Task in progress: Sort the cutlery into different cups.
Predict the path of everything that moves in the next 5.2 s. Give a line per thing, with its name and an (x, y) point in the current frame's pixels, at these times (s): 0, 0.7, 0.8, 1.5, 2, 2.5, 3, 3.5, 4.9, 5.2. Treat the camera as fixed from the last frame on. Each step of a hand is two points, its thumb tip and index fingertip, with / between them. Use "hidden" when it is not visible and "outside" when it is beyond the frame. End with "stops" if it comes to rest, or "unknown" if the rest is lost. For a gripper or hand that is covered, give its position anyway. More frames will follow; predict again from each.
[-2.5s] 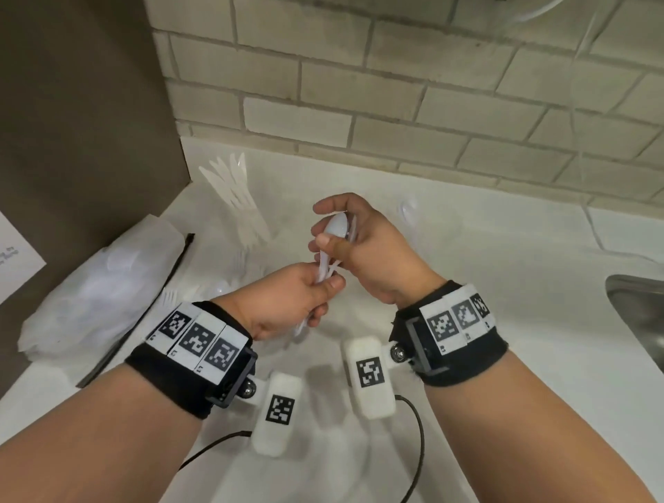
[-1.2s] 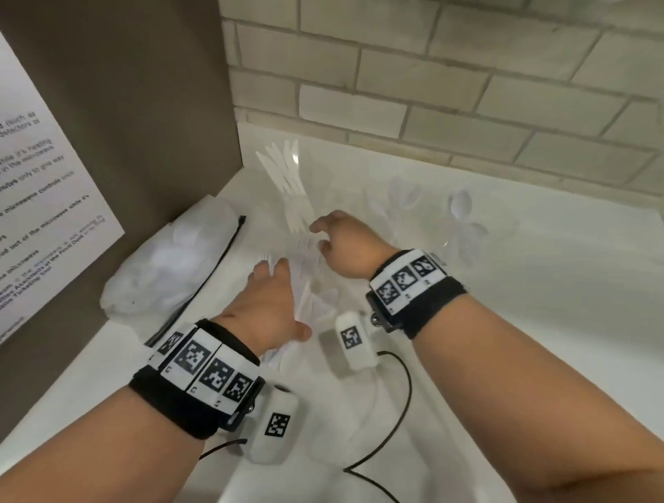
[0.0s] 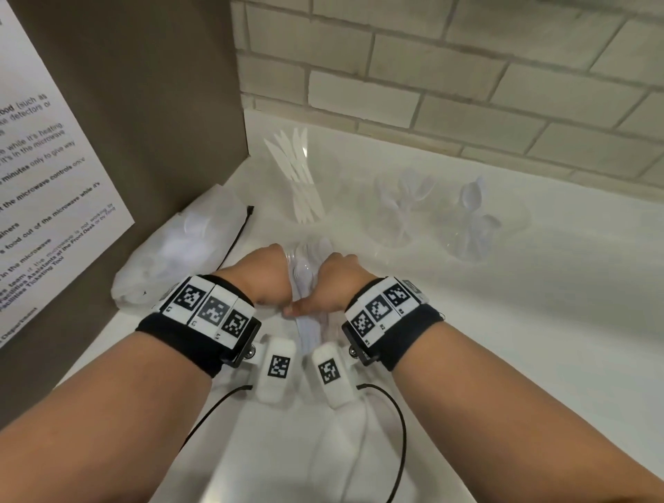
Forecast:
bunch of mixed white plastic cutlery: (305, 285) (289, 288) (286, 284) (366, 193) (345, 173) (348, 175) (307, 207) (299, 202) (293, 198) (292, 202)
few white plastic knives: hidden hidden hidden hidden hidden hidden hidden hidden (317, 166) (317, 190)
left hand: (280, 303)/(274, 262) (289, 310)/(297, 265) (287, 308)/(296, 266) (291, 236)/(301, 233) (308, 212)/(337, 209) (284, 166)/(326, 200) (321, 179)/(305, 152) (352, 226)/(364, 218) (339, 208)/(327, 171) (299, 182)/(324, 190)
right hand: (285, 315)/(326, 276) (295, 300)/(309, 280) (299, 292)/(306, 280) (342, 199)/(343, 184) (313, 195)/(316, 184) (314, 187)/(317, 188) (289, 270)/(287, 252) (288, 280)/(306, 280) (320, 141)/(332, 169) (323, 157)/(328, 176)

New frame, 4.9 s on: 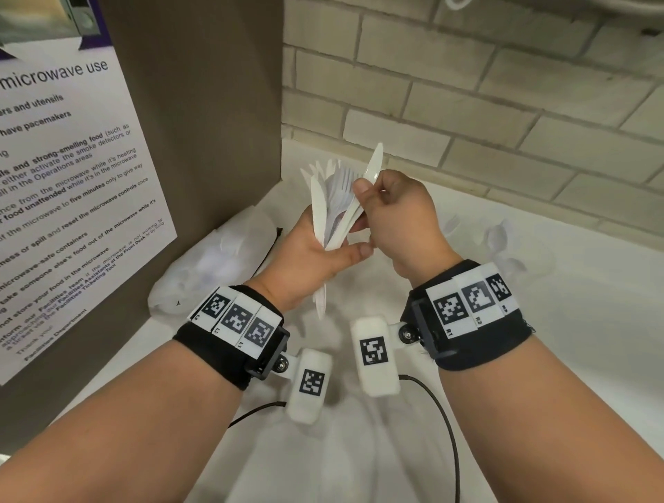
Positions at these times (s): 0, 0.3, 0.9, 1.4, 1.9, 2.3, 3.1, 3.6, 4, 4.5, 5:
bunch of mixed white plastic cutlery: (328, 228) (325, 231) (318, 228) (320, 216) (279, 226) (279, 223) (345, 221) (365, 215) (364, 217) (377, 238) (396, 245)
few white plastic knives: (356, 202) (352, 224) (361, 182) (351, 183) (388, 103) (322, 193) stops
few white plastic forks: hidden hidden hidden hidden hidden hidden (428, 177) (402, 196) (431, 197) (423, 213) (425, 222)
left hand: (371, 241)/(361, 205) (334, 214)/(357, 223) (334, 221)/(327, 216) (337, 232)/(326, 218) (288, 225)/(294, 224) (288, 222)/(298, 221) (360, 215)/(361, 220) (371, 211)/(381, 206) (365, 220)/(366, 220) (395, 250)/(398, 226) (403, 259)/(403, 244)
right hand: (359, 179)/(366, 204) (359, 192)/(361, 209) (329, 184)/(345, 203) (340, 195)/(349, 217) (381, 100)/(373, 86) (331, 159)/(335, 151) (420, 156)/(425, 163) (397, 183)/(384, 192) (418, 171)/(422, 170) (403, 210)/(402, 200) (408, 219)/(406, 205)

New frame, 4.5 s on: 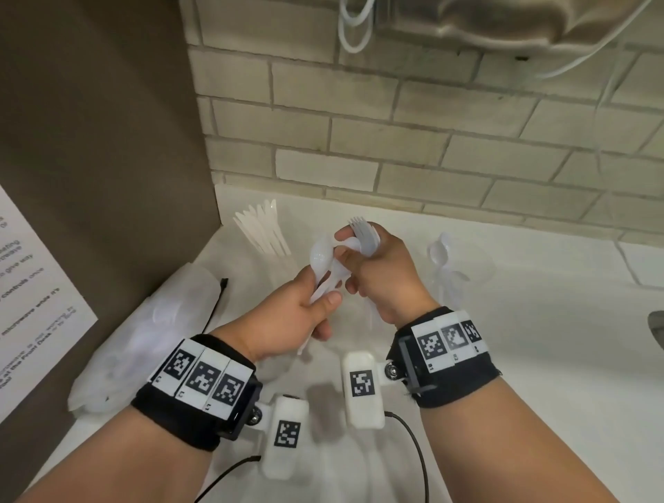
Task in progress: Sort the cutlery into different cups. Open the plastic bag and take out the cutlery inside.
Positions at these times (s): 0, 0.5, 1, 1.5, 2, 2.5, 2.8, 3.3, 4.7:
translucent plastic zip bag: (147, 334) (147, 334) (147, 334) (147, 334) (147, 334) (147, 334) (147, 334) (199, 316) (315, 346)
bunch of mixed white plastic cutlery: (321, 280) (342, 282) (308, 258) (313, 261) (329, 261) (430, 268) (503, 231) (452, 272) (452, 272)
few white plastic forks: (364, 244) (369, 252) (417, 197) (391, 230) (380, 244) (366, 262) stops
left hand: (340, 290)/(339, 264) (351, 297)/(349, 279) (303, 267)/(319, 276) (308, 273)/(325, 281) (324, 273)/(339, 281) (389, 331)/(380, 323) (316, 333)/(304, 302) (219, 339)/(199, 283) (282, 300)/(270, 258)
right hand: (341, 248)/(338, 238) (349, 255)/(343, 241) (410, 179)/(410, 157) (385, 226)/(382, 215) (355, 218)/(356, 206) (447, 249)/(442, 216) (522, 225)/(505, 186) (468, 249)/(462, 231) (352, 304)/(356, 286)

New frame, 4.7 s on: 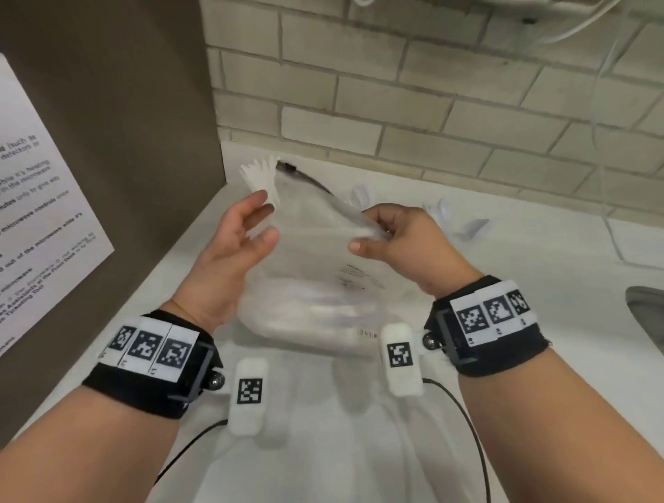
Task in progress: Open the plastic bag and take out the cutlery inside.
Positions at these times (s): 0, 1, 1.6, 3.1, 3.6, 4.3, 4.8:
translucent plastic zip bag: (311, 275) (303, 293) (313, 281) (319, 295) (319, 294) (322, 312) (325, 319)
left hand: (284, 228)/(274, 197) (253, 181)/(255, 194) (233, 134)/(242, 138) (264, 221)/(258, 240) (285, 249)/(297, 241) (307, 325)/(295, 246) (277, 298)/(316, 286)
right hand: (347, 245)/(352, 230) (315, 222)/(326, 224) (353, 224)/(369, 240) (361, 250)/(347, 235) (371, 280)/(359, 267) (339, 240)/(326, 224) (335, 320)/(343, 282)

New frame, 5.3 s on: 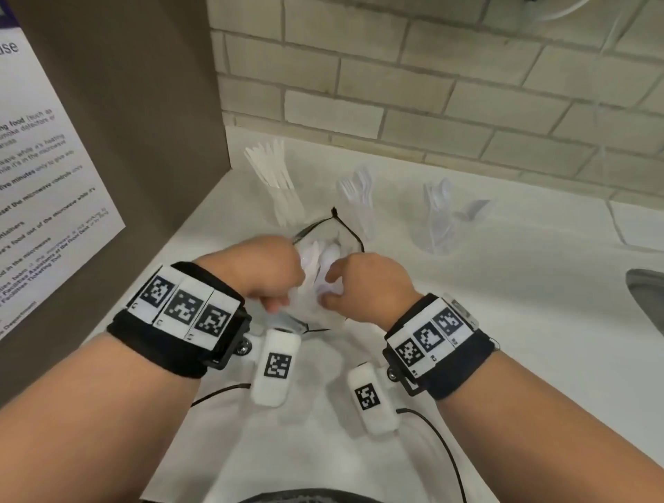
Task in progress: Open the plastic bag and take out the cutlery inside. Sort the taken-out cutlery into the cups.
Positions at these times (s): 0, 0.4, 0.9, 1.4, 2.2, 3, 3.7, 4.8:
translucent plastic zip bag: (322, 285) (325, 288) (322, 288) (315, 303) (305, 300) (326, 303) (342, 297) (344, 262)
bunch of white plastic spoons and knives: (320, 268) (320, 268) (317, 278) (310, 283) (299, 281) (324, 276) (324, 278) (379, 198)
left hand: (299, 273)/(295, 285) (289, 276)/(292, 248) (295, 283)/(322, 246) (287, 302)/(303, 242) (273, 298)/(291, 244) (308, 294)/(302, 238) (305, 288)/(302, 236) (319, 218)/(323, 209)
right hand: (325, 292)/(324, 280) (370, 287)/(354, 281) (335, 304)/(332, 279) (320, 314)/(329, 275) (301, 310)/(316, 288) (333, 294)/(338, 285) (326, 304)/(328, 286) (355, 194)/(354, 195)

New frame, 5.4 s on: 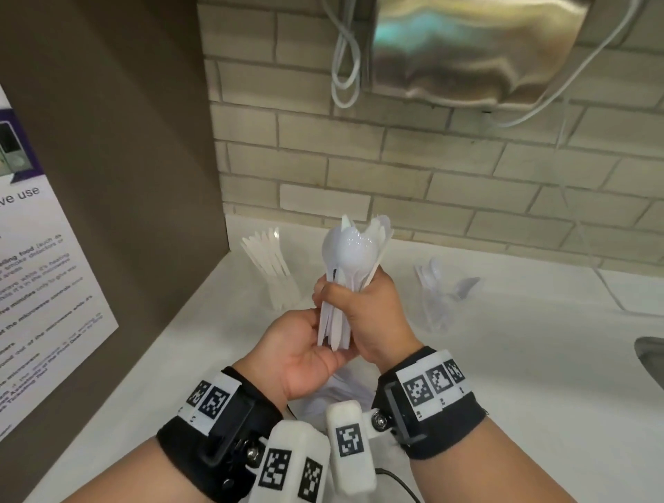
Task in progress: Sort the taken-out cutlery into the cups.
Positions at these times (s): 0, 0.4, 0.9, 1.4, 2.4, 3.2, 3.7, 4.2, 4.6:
bunch of white plastic spoons and knives: (348, 278) (314, 289) (312, 309) (310, 289) (304, 310) (299, 322) (297, 314) (305, 303) (310, 301)
few white plastic knives: hidden hidden hidden hidden (334, 302) (347, 261) (374, 266) (330, 254) (359, 246)
left hand: (333, 310)/(359, 309) (362, 300)/(323, 240) (337, 281)/(318, 257) (348, 296)/(359, 292) (334, 291)/(351, 298) (332, 306)/(339, 310) (326, 292)/(339, 305) (336, 302)/(331, 307) (337, 307)/(326, 325)
right hand: (317, 289)/(327, 275) (305, 325)/(297, 308) (293, 367)/(294, 354) (293, 356)/(282, 331) (328, 261)/(322, 267) (314, 275)/(323, 269) (383, 225)/(376, 230) (303, 270)/(315, 262) (322, 242)/(329, 251)

